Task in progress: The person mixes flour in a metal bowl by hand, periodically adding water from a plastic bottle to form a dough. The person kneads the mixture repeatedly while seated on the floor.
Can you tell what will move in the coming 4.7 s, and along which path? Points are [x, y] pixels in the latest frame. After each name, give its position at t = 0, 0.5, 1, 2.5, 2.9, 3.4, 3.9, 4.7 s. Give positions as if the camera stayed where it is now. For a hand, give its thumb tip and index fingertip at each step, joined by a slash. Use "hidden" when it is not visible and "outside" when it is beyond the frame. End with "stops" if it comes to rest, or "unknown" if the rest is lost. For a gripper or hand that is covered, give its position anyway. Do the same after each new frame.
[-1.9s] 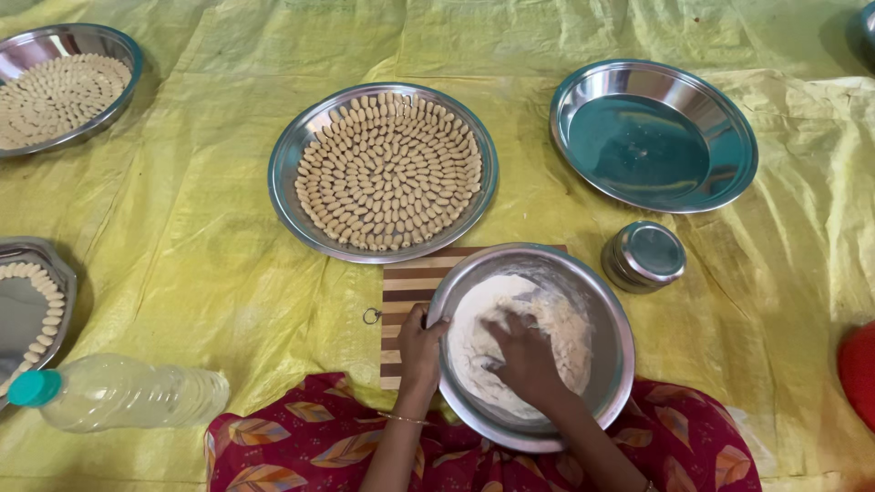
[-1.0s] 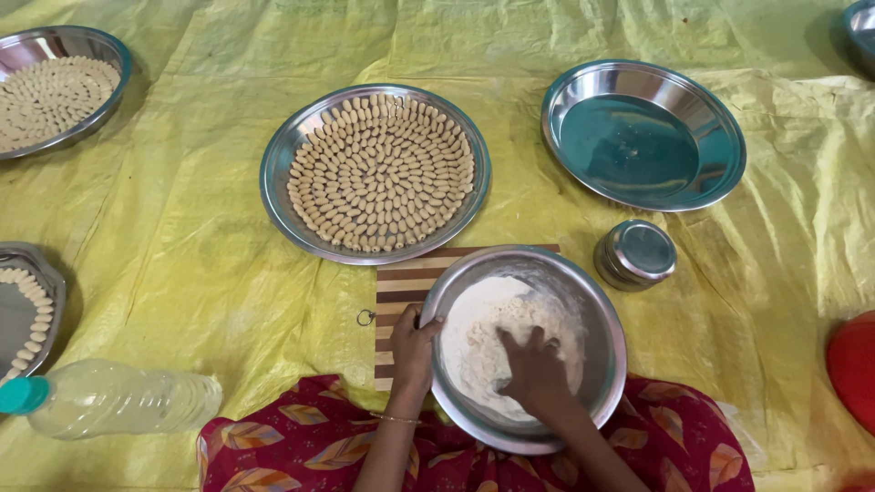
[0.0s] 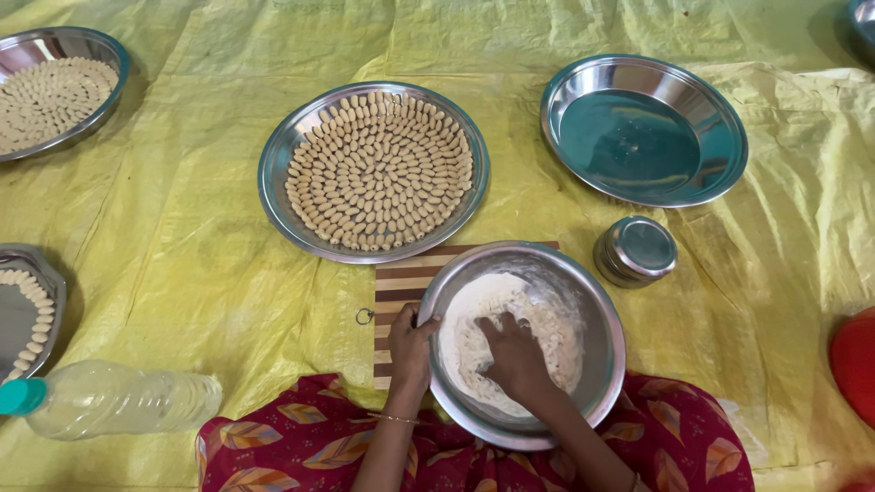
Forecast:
right hand: [487, 376]/[481, 319] [521, 345]/[532, 307] [523, 381]/[489, 342] [519, 351]/[532, 301] [516, 404]/[499, 338] [522, 346]/[522, 312] [485, 381]/[475, 319] [519, 351]/[528, 302]

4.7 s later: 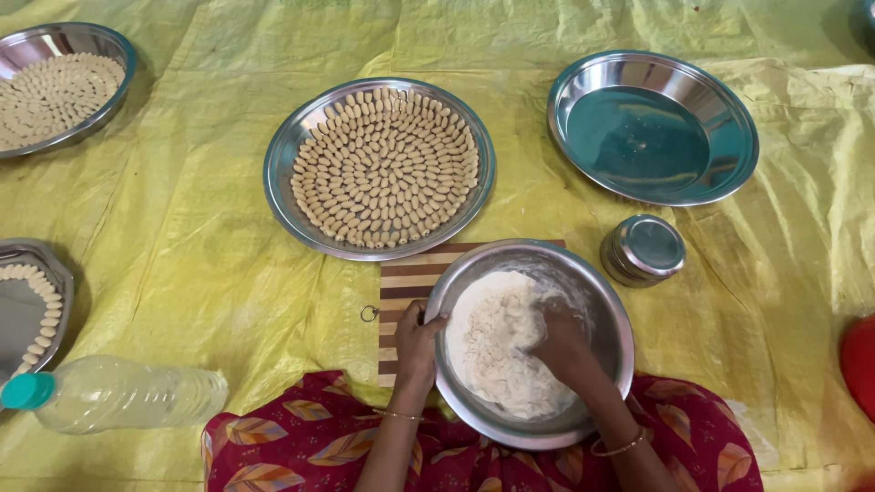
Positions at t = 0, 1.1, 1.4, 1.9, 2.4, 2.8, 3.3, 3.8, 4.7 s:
right hand: [524, 351]/[533, 301] [525, 355]/[537, 325] [532, 406]/[545, 333] [541, 344]/[533, 319] [492, 360]/[500, 295] [524, 338]/[534, 299] [488, 376]/[490, 303] [526, 337]/[522, 300] [520, 339]/[519, 318]

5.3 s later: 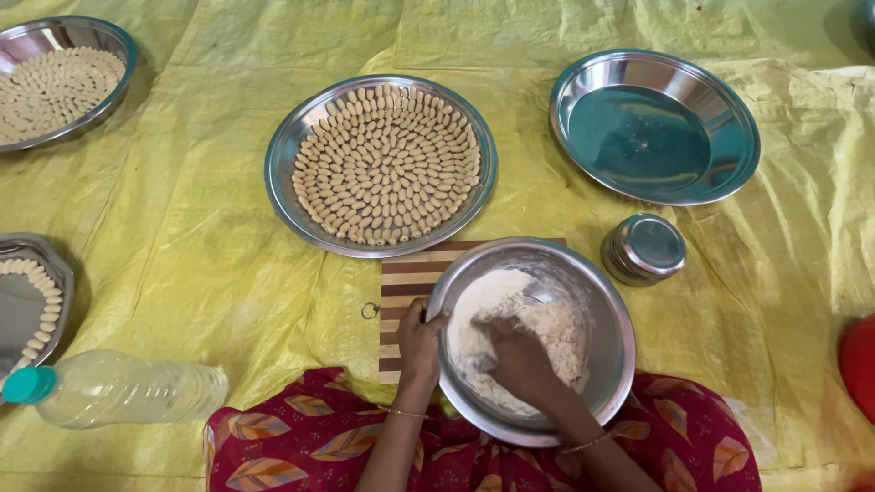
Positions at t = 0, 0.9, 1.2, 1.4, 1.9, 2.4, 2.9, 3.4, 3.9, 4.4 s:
right hand: [472, 366]/[476, 324] [534, 347]/[550, 314] [526, 337]/[541, 296] [552, 320]/[552, 305] [505, 385]/[495, 299] [520, 334]/[527, 301] [491, 369]/[502, 288] [507, 343]/[506, 311] [503, 337]/[505, 306] [530, 397]/[534, 331]

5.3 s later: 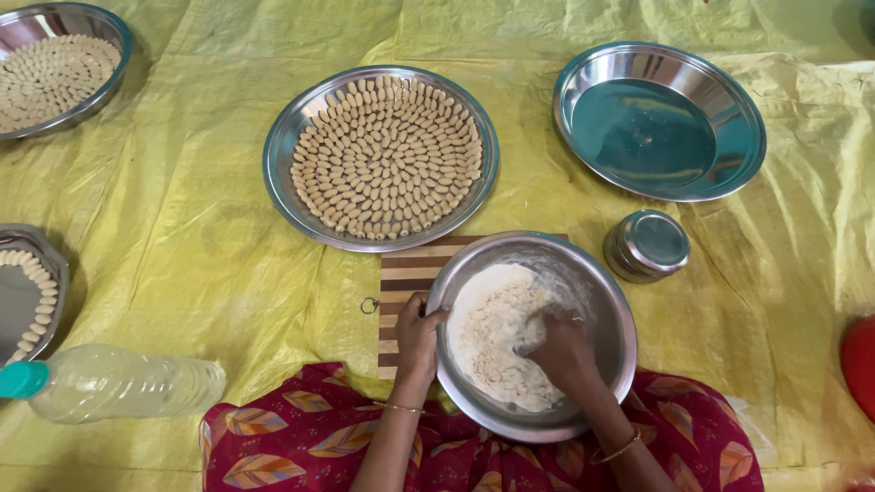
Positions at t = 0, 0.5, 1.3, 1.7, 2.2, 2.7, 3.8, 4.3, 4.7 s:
right hand: [517, 353]/[532, 319] [504, 356]/[489, 310] [543, 334]/[522, 309] [472, 346]/[473, 315] [534, 392]/[513, 346] [562, 326]/[568, 306] [490, 386]/[485, 361] [534, 345]/[530, 301] [538, 309]/[564, 281]

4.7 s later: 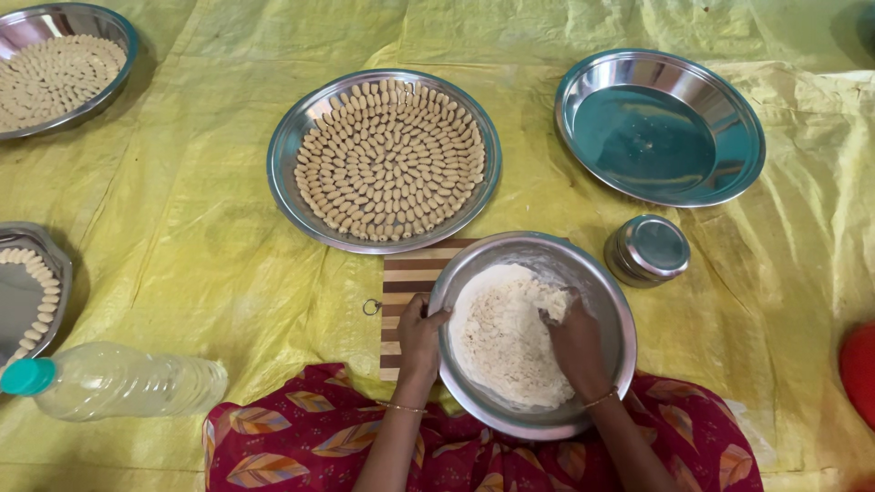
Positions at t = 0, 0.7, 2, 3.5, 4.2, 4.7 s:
crumbly flour dough mixture: [513, 335] [512, 334] [526, 348] [523, 339] [515, 344] [516, 335]
right hand: [543, 314]/[568, 287] [529, 343]/[544, 316] [544, 327]/[531, 311] [529, 330]/[516, 296] [521, 302]/[517, 286] [542, 400]/[541, 330]

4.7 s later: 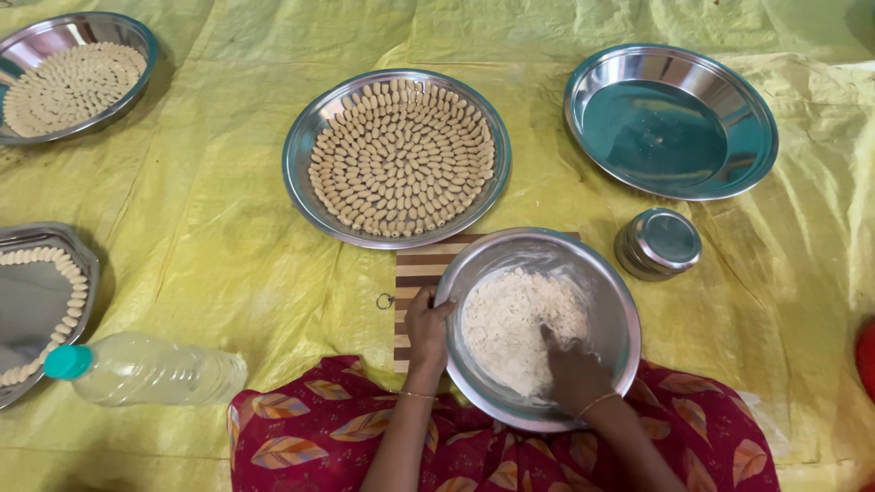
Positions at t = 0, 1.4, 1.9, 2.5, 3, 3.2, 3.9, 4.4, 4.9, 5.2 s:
right hand: [550, 393]/[549, 324] [544, 386]/[514, 351] [535, 329]/[545, 304] [554, 311]/[572, 298] [517, 344]/[489, 334] [537, 323]/[521, 301] [486, 311]/[486, 280] [536, 362]/[501, 333] [550, 319]/[550, 282] [530, 330]/[500, 307]

